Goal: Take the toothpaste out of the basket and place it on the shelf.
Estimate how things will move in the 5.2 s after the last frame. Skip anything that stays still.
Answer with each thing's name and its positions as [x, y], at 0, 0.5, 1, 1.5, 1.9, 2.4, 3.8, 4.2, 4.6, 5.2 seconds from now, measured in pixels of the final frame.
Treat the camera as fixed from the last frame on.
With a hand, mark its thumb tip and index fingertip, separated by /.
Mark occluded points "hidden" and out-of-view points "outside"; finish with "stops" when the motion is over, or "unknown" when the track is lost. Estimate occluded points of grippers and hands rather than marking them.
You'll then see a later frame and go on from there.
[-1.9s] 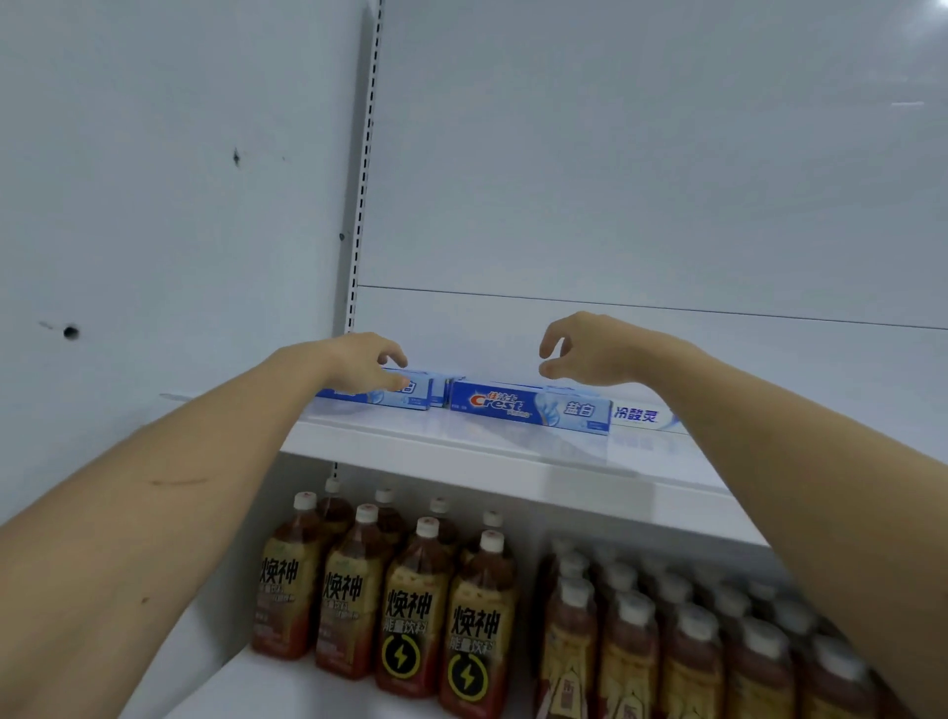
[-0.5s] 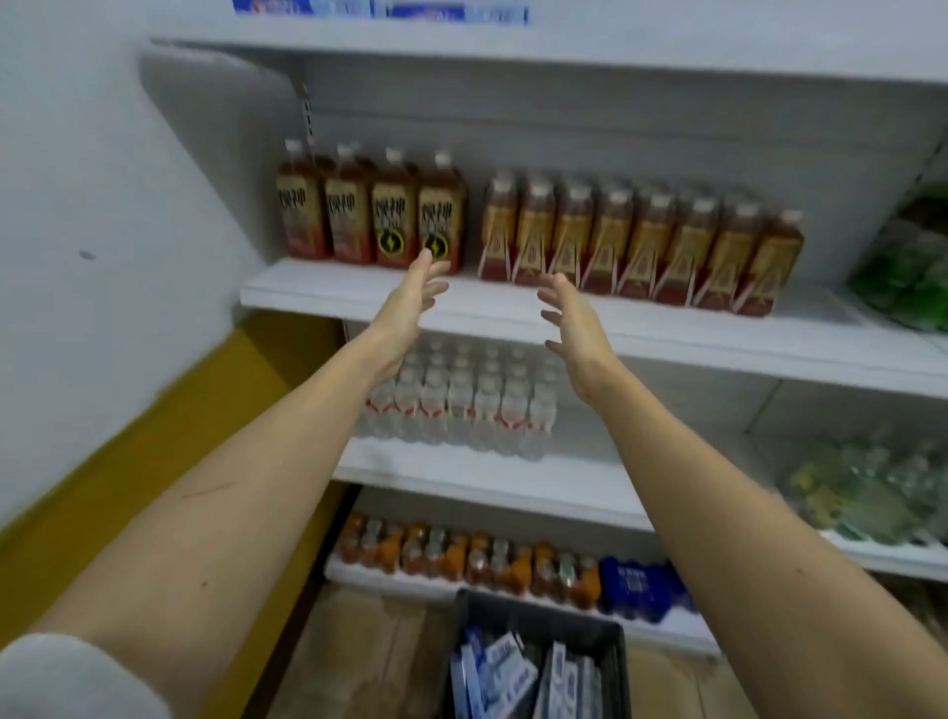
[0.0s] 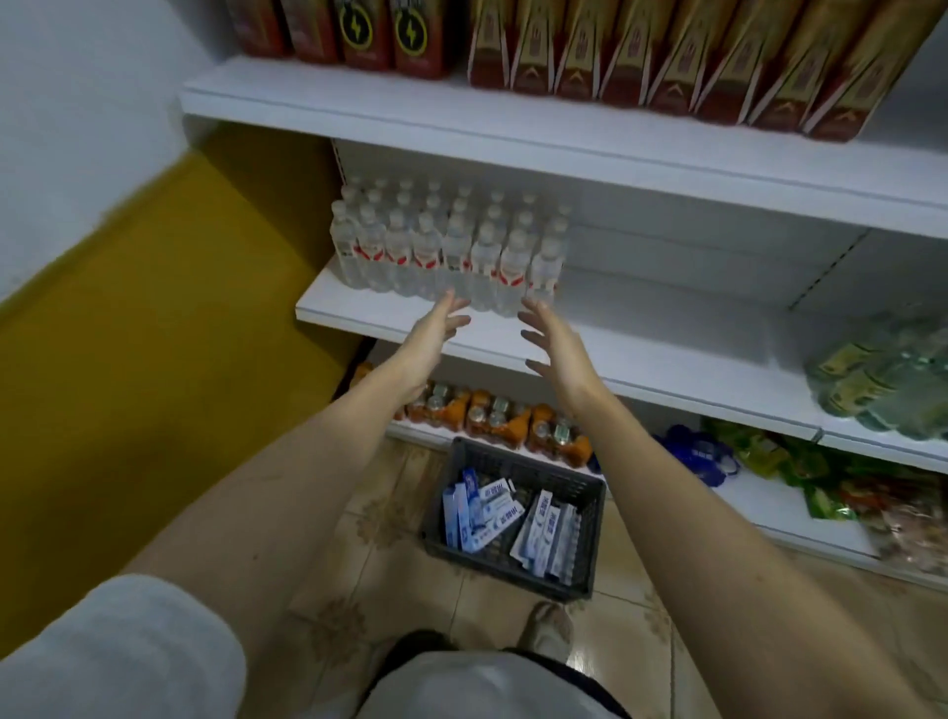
blue Crest toothpaste box: [462, 514] [462, 514] [462, 514] [462, 514] [465, 508] [478, 499] [380, 263] [384, 138] outside outside
blue Crest toothpaste box: [472, 495] [472, 495] [472, 495] [472, 495] [476, 497] [512, 502] [490, 266] [520, 149] outside outside
left hand: [450, 290]/[469, 299] [486, 424]/[491, 431] [476, 502]/[475, 511] [472, 532]/[464, 532] [480, 536]/[467, 526] [482, 527]/[480, 515] [401, 268]/[401, 271] [406, 146]/[398, 145] outside outside
right hand: [538, 298]/[523, 297] [557, 435]/[546, 437] [505, 508]/[499, 511] [478, 509]/[483, 520] [484, 518]/[487, 516] [518, 535]/[515, 519] [477, 307]/[482, 292] [481, 181]/[494, 173] outside outside

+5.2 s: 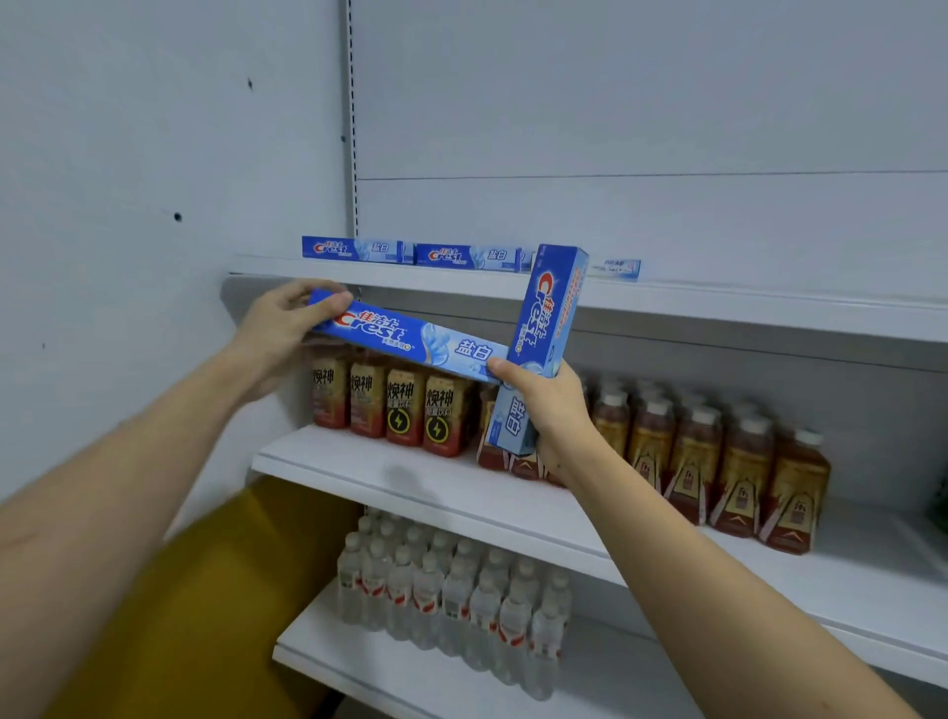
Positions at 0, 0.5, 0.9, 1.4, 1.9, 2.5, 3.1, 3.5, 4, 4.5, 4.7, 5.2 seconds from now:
blue Crest toothpaste box: [407, 336] [306, 342] [310, 286] [310, 220] [324, 239] [318, 245] stops
blue Crest toothpaste box: [536, 348] [452, 319] [468, 294] [476, 221] [453, 254] [440, 254] stops
left hand: [353, 295]/[345, 296] [346, 371]/[376, 345] [359, 297]/[379, 276] [343, 225]/[347, 208] [352, 246]/[359, 236] [361, 240]/[366, 227] [366, 222]/[380, 239] [375, 370]/[402, 379] outside outside outside outside
right hand: [491, 358]/[514, 352] [403, 335]/[433, 327] [452, 272]/[483, 291] [459, 213]/[479, 206] [440, 248]/[456, 243] [431, 233]/[447, 227] [433, 231]/[432, 234] [412, 376]/[406, 377] outside outside outside outside

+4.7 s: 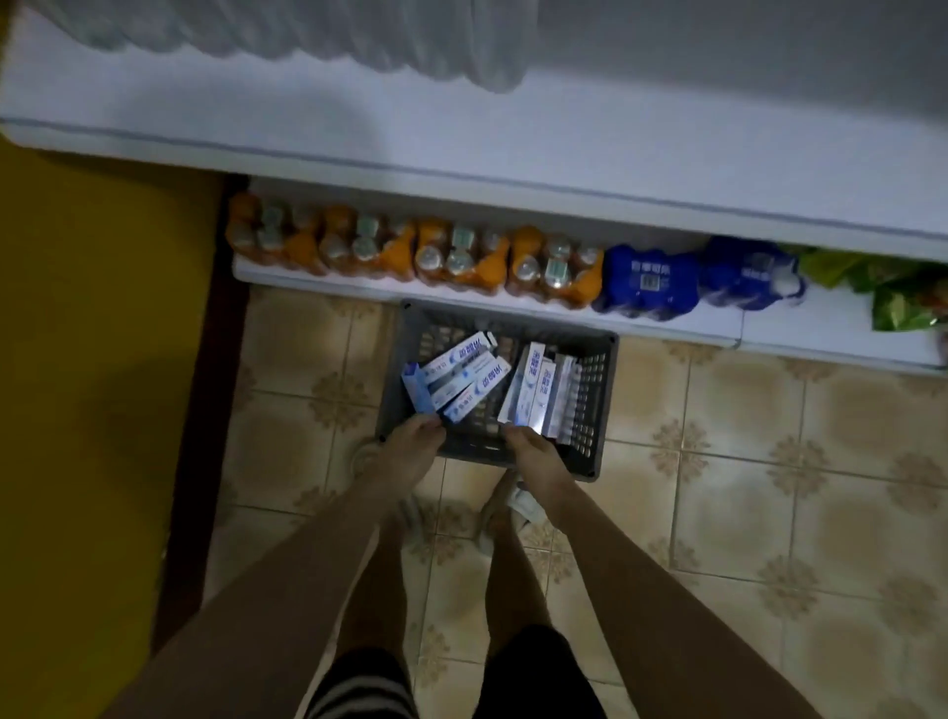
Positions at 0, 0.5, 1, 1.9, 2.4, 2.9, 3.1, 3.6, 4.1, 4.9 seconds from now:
blue Crest toothpaste box: [418, 390] [418, 390] [410, 383] [435, 387] [414, 369] [347, 312] [238, 271] hidden hidden hidden
white toothpaste box: [477, 388] [477, 388] [477, 389] [502, 387] [514, 359] [594, 288] [725, 129] hidden hidden hidden
left hand: [441, 431]/[442, 428] [433, 410]/[442, 387] [422, 399]/[430, 388] [447, 394]/[443, 378] unknown
right hand: [507, 424]/[498, 432] [478, 409]/[479, 410] [467, 392]/[476, 397] [502, 379]/[496, 389] [495, 372]/[509, 354] [539, 311]/[580, 258] [618, 184]/[678, 99] unknown

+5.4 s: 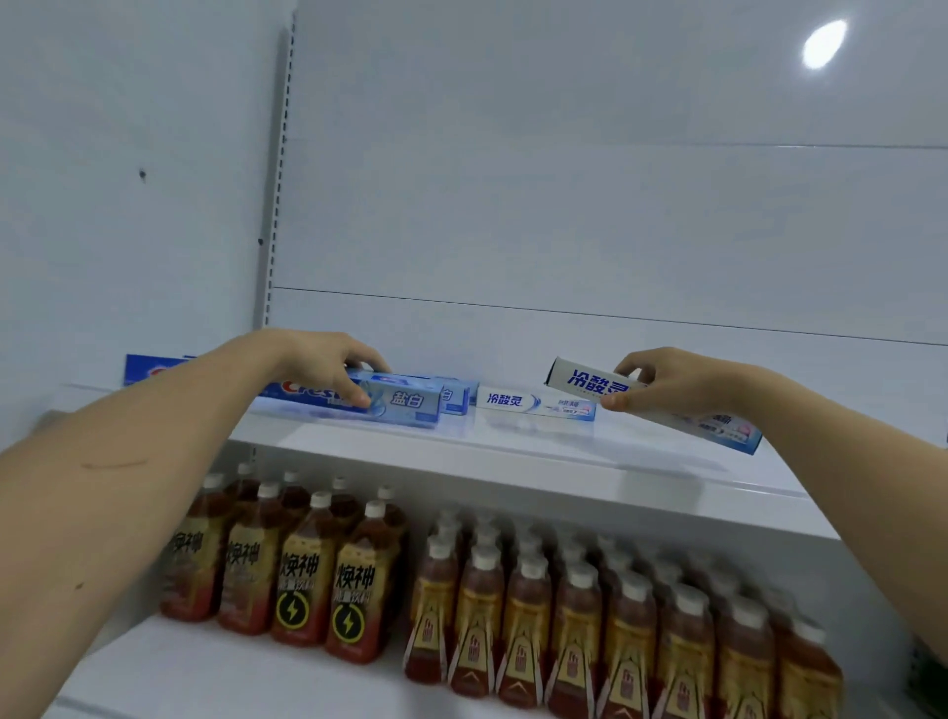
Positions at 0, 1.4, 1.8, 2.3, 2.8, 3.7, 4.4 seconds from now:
white toothpaste box: [653, 405] [681, 414] [716, 425] [716, 425] [716, 425] hidden hidden
left hand: [369, 399]/[388, 380] [555, 342]/[549, 346] [550, 330]/[538, 336] [565, 349]/[523, 363] [605, 398]/[566, 409] outside outside
right hand: [601, 398]/[609, 384] [659, 421]/[653, 413] [676, 409]/[650, 398] [659, 406]/[644, 388] [723, 404]/[677, 400] outside outside

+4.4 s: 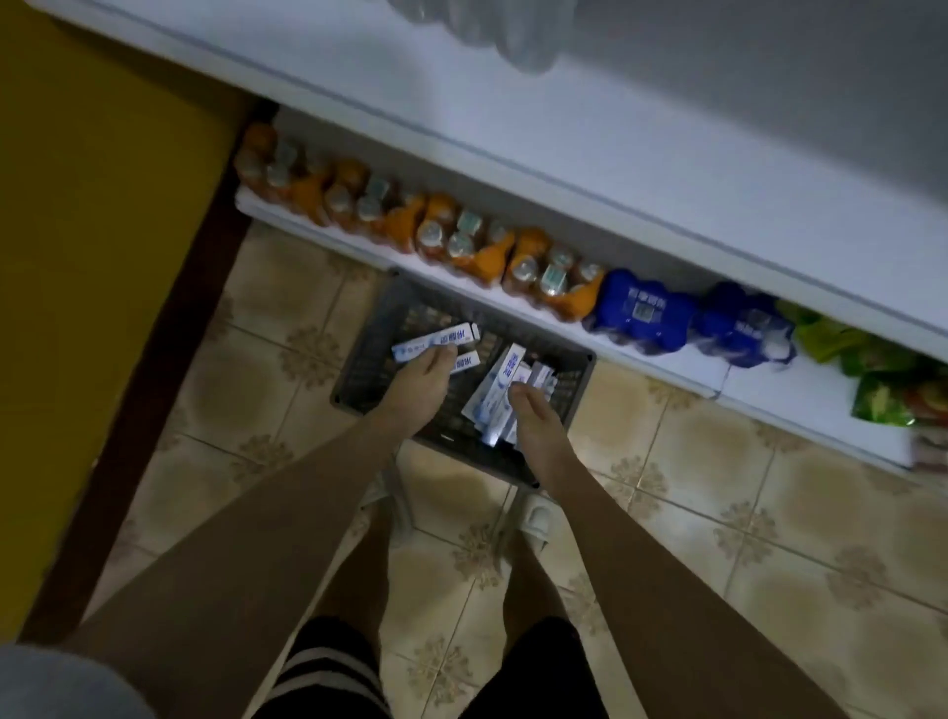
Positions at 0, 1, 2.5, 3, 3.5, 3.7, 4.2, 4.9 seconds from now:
white toothpaste box: [434, 342] [436, 342] [426, 358] [434, 372] [435, 369] [420, 373] [427, 365] hidden
white toothpaste box: [456, 365] [456, 365] [443, 380] [456, 384] [481, 382] [502, 396] [776, 452] hidden
left hand: [449, 352]/[453, 358] [429, 357]/[432, 334] [429, 372]/[431, 355] [439, 379]/[451, 374] [451, 365]/[453, 359] [447, 369]/[442, 354] [417, 265]/[405, 225] unknown
right hand: [510, 392]/[504, 389] [471, 345]/[469, 341] [446, 365]/[459, 380] [451, 370]/[464, 366] [455, 361]/[462, 355] [456, 375]/[469, 347] [637, 492]/[632, 295] unknown

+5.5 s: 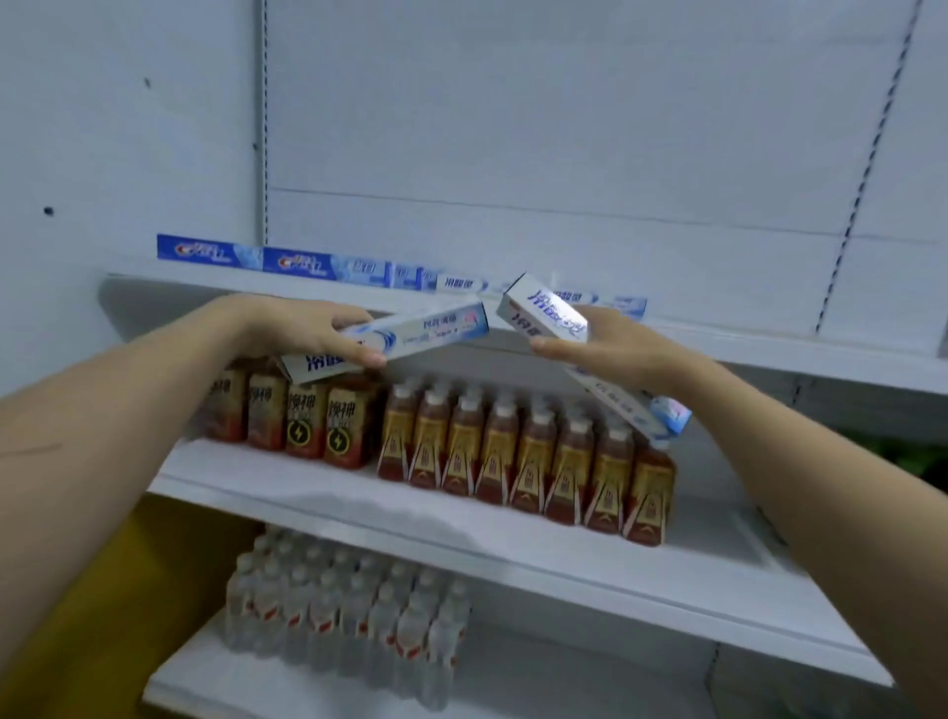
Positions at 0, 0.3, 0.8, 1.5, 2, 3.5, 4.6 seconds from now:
white toothpaste box: [385, 340] [413, 265] [497, 256] [492, 283] [492, 289] hidden hidden
white toothpaste box: [592, 357] [648, 300] [650, 269] [608, 286] [606, 303] hidden hidden
left hand: [388, 361]/[383, 348] [431, 260]/[415, 270] [505, 261]/[476, 261] [488, 282]/[482, 266] [504, 279]/[490, 264] [332, 529]/[346, 521] outside
right hand: [531, 338]/[539, 336] [585, 252]/[613, 286] [598, 261]/[627, 264] [582, 294]/[593, 282] [569, 286]/[577, 283] [427, 524]/[411, 518] outside

